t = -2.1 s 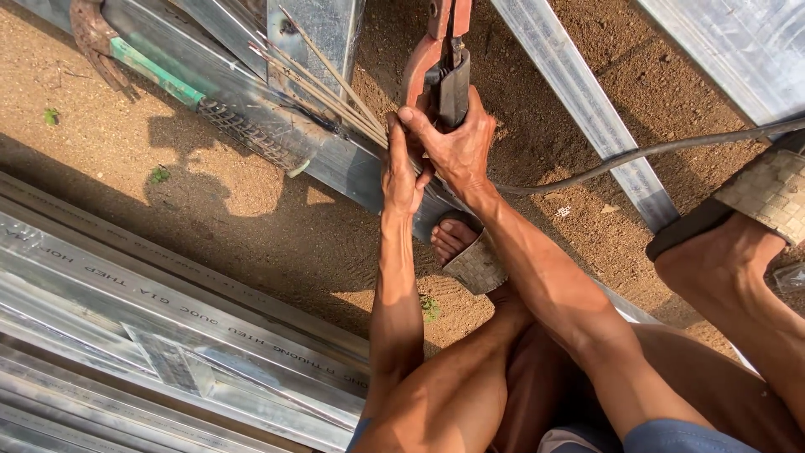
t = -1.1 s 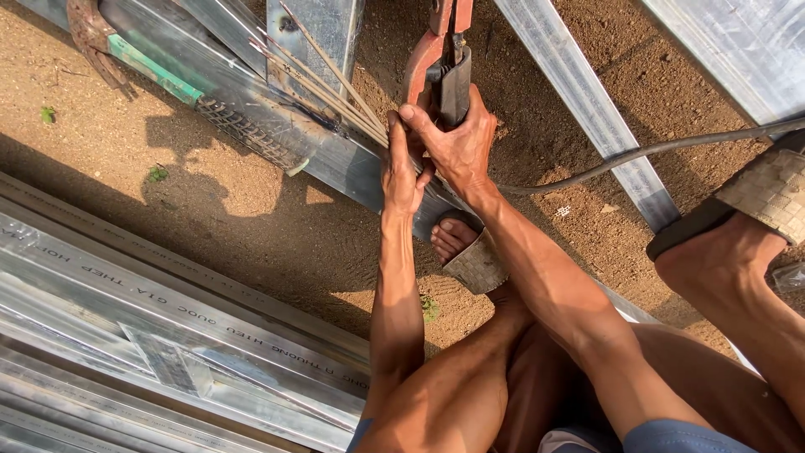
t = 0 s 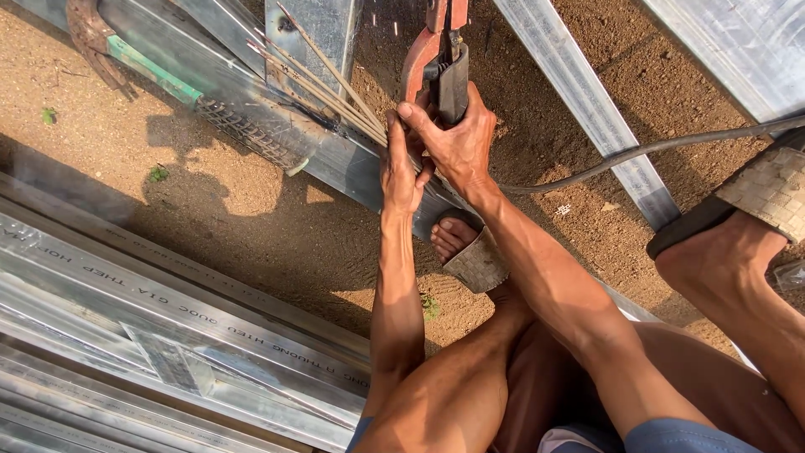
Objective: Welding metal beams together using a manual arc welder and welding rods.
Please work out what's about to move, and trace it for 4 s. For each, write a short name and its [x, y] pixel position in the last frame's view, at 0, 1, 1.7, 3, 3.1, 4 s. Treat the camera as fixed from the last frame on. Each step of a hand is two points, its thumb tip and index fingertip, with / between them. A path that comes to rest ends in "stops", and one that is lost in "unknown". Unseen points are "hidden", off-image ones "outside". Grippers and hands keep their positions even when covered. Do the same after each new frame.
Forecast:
left hand: [391, 118]/[411, 101] [393, 124]/[396, 105] [394, 124]/[394, 107] [389, 117]/[419, 97] [387, 118]/[396, 103] [391, 124]/[389, 109]

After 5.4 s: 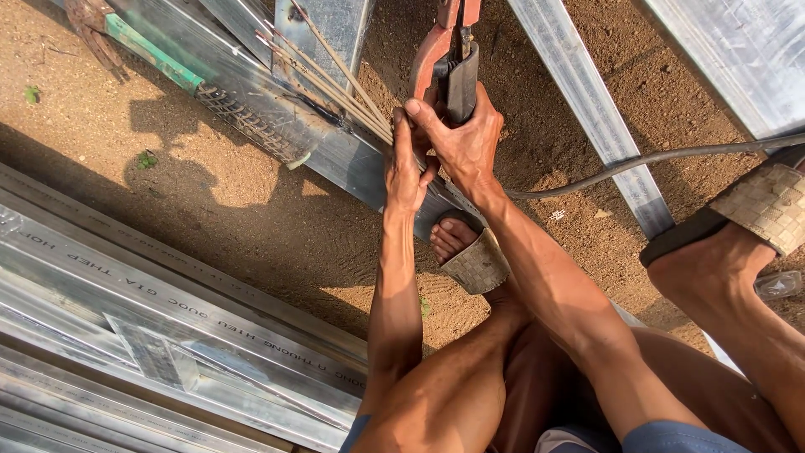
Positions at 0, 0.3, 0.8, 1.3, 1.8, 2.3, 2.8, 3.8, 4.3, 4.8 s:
red and black electrode holder with cable: [450, 64] [455, 69] [573, 13] outside hidden hidden hidden hidden hidden hidden
bundle of welding rods: [343, 94] [345, 97] [304, 192] [260, 239] [225, 260] [134, 126] [150, 58] outside outside outside
green-handled claw hammer: [181, 76] [181, 76] [181, 76] [181, 76] [181, 76] [181, 76] [148, 94] outside outside outside
left hand: [399, 121]/[398, 103] [400, 123]/[397, 104] [337, 184]/[391, 164] [280, 227]/[313, 206] [241, 257]/[274, 232] [182, 124]/[206, 139] [175, 105]/[183, 137] outside outside outside
right hand: [412, 103]/[444, 96] [415, 108]/[449, 92] [485, 75]/[513, 49] outside [488, 29]/outside outside unknown

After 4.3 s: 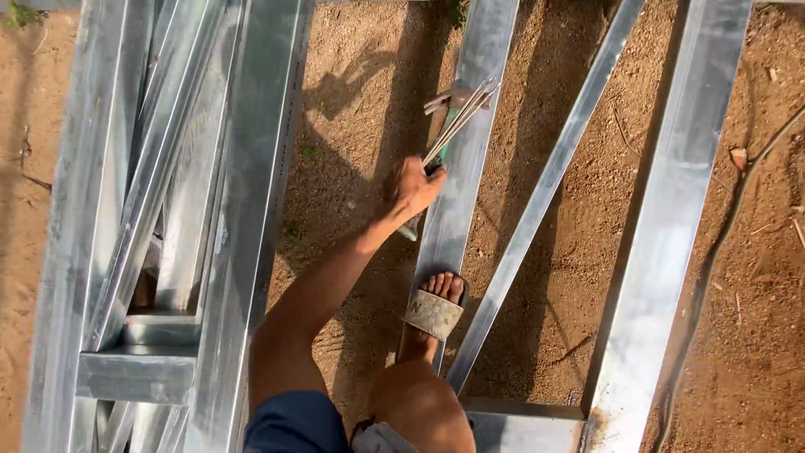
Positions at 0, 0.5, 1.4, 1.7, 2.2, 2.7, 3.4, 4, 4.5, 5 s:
bundle of welding rods: [450, 131] [458, 68] [429, 20] outside [345, 108] [447, 133] outside outside outside outside
green-handled claw hammer: [435, 157] [435, 92] [421, 34] [420, 23] stops
left hand: [445, 174]/[430, 185] [438, 114]/[426, 119] [424, 41]/[407, 46] [417, 22]/[392, 34] [356, 122]/[352, 159] [444, 146]/[433, 177] outside outside outside outside

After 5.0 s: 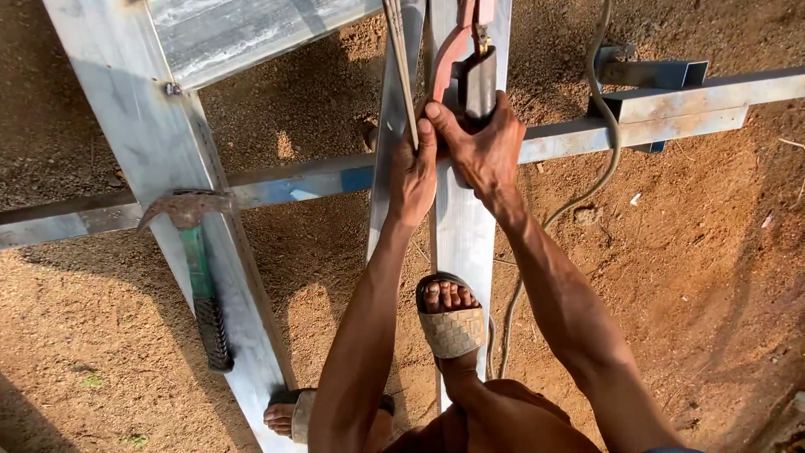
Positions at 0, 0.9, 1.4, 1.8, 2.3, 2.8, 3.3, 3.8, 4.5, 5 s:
bundle of welding rods: [404, 76] [401, 89] [404, 95] stops

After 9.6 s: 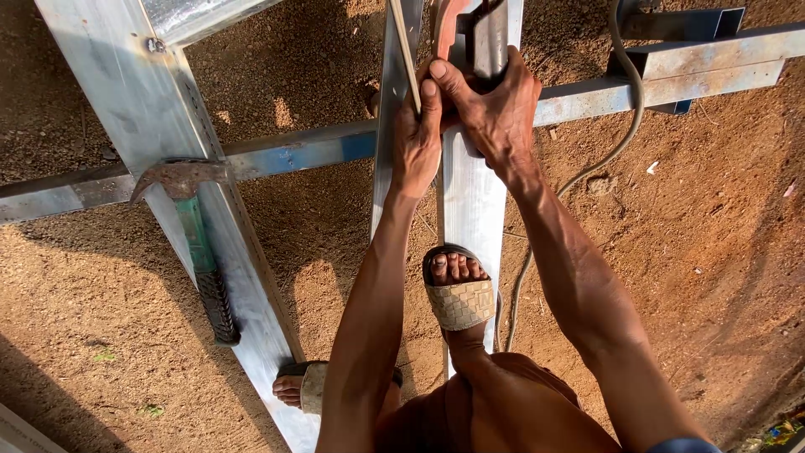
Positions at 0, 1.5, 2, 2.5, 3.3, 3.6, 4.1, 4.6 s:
bundle of welding rods: [407, 58] [404, 54] hidden hidden [384, 96] [390, 81] [381, 75] [380, 76]
right hand: [433, 64]/[477, 76] [435, 63]/[453, 74] [451, 64]/[488, 75] [445, 67]/[480, 75] [442, 73]/[480, 83] [438, 72]/[479, 81] [434, 68]/[479, 81] [432, 67]/[478, 81]

